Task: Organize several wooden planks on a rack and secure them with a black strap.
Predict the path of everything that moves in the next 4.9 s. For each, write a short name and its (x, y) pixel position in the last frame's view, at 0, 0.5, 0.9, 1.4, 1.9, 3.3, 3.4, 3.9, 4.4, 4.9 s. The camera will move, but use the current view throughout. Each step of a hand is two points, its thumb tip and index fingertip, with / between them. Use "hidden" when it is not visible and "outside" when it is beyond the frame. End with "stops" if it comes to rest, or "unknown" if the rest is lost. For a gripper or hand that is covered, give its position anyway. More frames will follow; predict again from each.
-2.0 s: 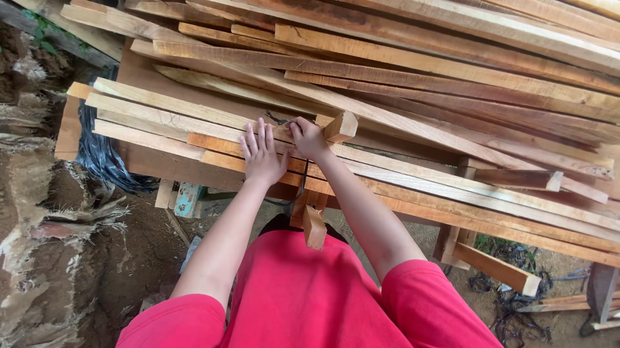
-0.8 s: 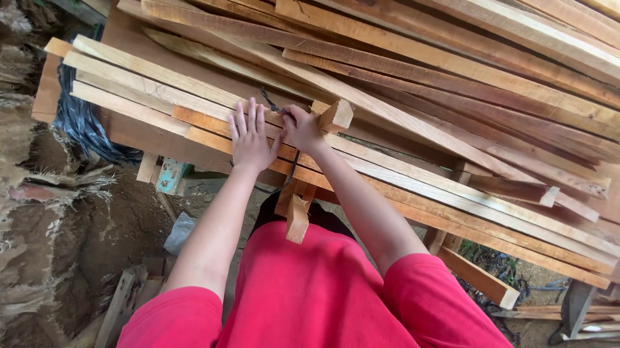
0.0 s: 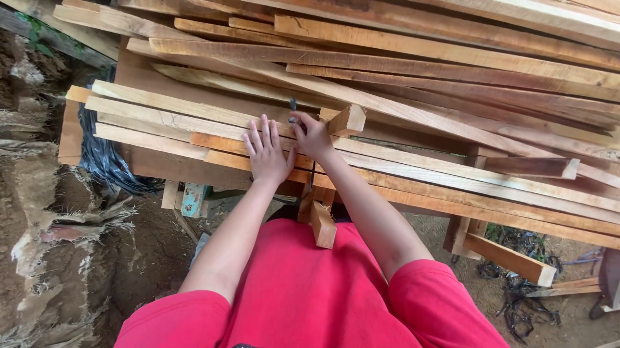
black plastic strap: (314, 168) (310, 174) (313, 159) (302, 149) (303, 150) (311, 154) (312, 153) (301, 171) (289, 158) (305, 153)
left hand: (296, 147)/(272, 121) (294, 149)/(271, 121) (262, 144)/(254, 135) (254, 175)/(272, 167) (260, 168)/(277, 160) (276, 182)/(272, 185) (275, 185)/(271, 188) (289, 195)/(289, 194) (293, 190)/(297, 190) (297, 184)/(301, 185)
right hand: (295, 124)/(289, 115) (286, 125)/(284, 123) (279, 111)/(300, 120) (261, 100)/(287, 118) (261, 106)/(289, 120) (308, 179)/(301, 174) (310, 176)/(302, 171) (303, 165)/(297, 159) (298, 145)/(292, 142) (299, 134)/(293, 131)

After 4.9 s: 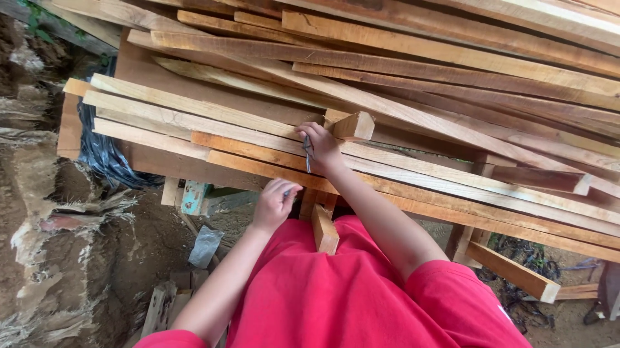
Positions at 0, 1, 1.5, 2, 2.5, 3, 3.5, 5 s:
black plastic strap: (307, 155) (302, 118) (295, 157) (299, 156) (299, 151) (298, 142) (298, 159) (303, 153)
left hand: (298, 187)/(302, 188) (288, 165)/(294, 167) (299, 123)/(304, 129) (300, 125)/(302, 119) (277, 131)/(283, 125) (302, 156)/(298, 153) (302, 169)/(303, 170) (304, 134)/(303, 131)
right hand: (302, 134)/(295, 130) (310, 125)/(303, 120) (301, 143)/(300, 144) (302, 141)/(306, 145) (301, 137)/(303, 139) (298, 136)/(301, 137) (305, 121)/(303, 116) (305, 122)/(311, 120)

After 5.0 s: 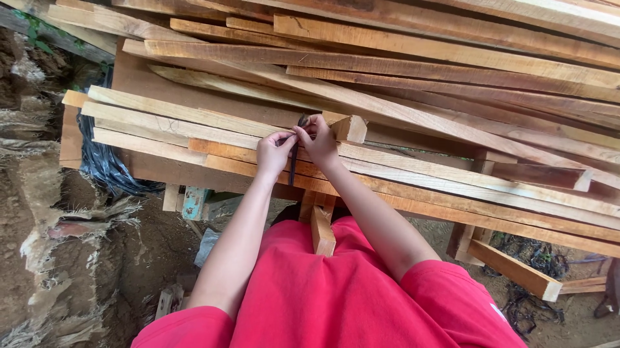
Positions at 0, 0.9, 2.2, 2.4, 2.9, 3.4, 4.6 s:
left hand: (296, 138)/(294, 135) (298, 138)/(295, 136) (297, 140)/(292, 149) (287, 137)/(289, 148) (299, 150)/(298, 167) (291, 115)/(288, 128) (302, 135)/(302, 134)
right hand: (296, 126)/(302, 124) (299, 148)/(302, 142) (300, 130)/(306, 138) (291, 122)/(294, 128) (300, 119)/(302, 123) stops

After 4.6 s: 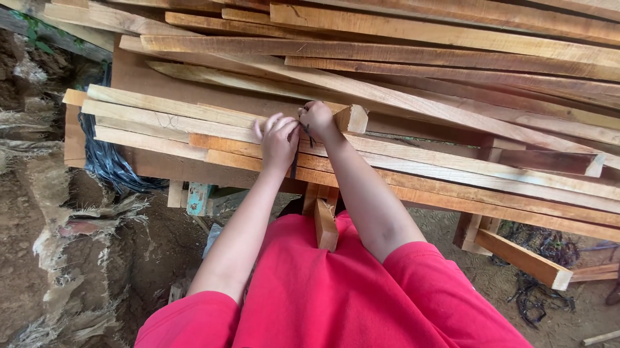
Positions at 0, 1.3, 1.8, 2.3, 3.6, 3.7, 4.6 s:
black plastic strap: (297, 145) (298, 141) (294, 146) (301, 131) (293, 142) (293, 145) (299, 142)
left hand: (301, 126)/(300, 125) (302, 134)/(299, 135) (296, 115)/(296, 121) (312, 144)/(308, 142) (294, 98)/(302, 109) (299, 114)/(301, 125) (302, 148)/(300, 153)
right hand: (303, 111)/(303, 115) (305, 125)/(308, 124) (299, 118)/(302, 122) (296, 113)/(295, 117) (295, 109)/(305, 117) (302, 114)/(305, 119) (295, 120)/(297, 123)

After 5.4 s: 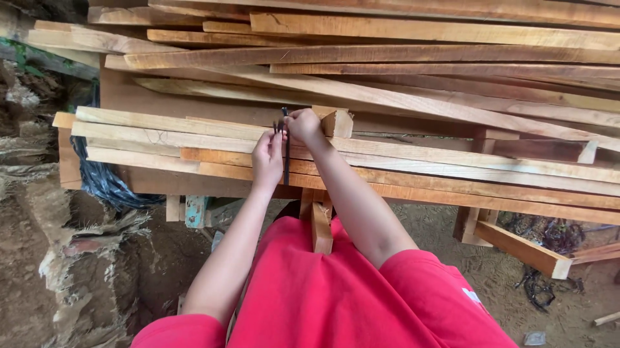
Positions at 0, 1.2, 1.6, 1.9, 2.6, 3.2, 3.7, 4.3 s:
left hand: (279, 132)/(284, 134) (296, 147)/(294, 154) stops
right hand: (285, 121)/(285, 121) (298, 128)/(300, 126) (290, 131)/(294, 137) (291, 133)/(291, 131) (290, 123)/(291, 127) (289, 127)/(290, 126) (295, 119)/(288, 127) (291, 130)/(295, 140)

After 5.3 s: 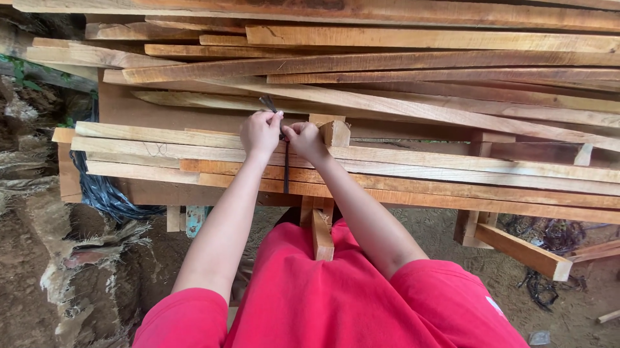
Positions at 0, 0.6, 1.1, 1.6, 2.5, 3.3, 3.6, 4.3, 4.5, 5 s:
left hand: (281, 114)/(280, 119) (279, 136)/(281, 132) (282, 134)/(282, 133) (281, 135)/(281, 132) (285, 131)/(284, 131) (289, 121)/(288, 124) (287, 118)/(283, 121) (286, 115)/(280, 120) (295, 142)/(277, 123) (291, 149)/(280, 132)
right hand: (285, 130)/(285, 137) (287, 130)/(285, 132) (289, 128)/(287, 131) (288, 132)/(284, 130) (289, 136)/(292, 132) (293, 148)/(300, 146) (291, 142)/(302, 147) (289, 144)/(299, 152) (319, 162)/(327, 150) (329, 171)/(340, 150)

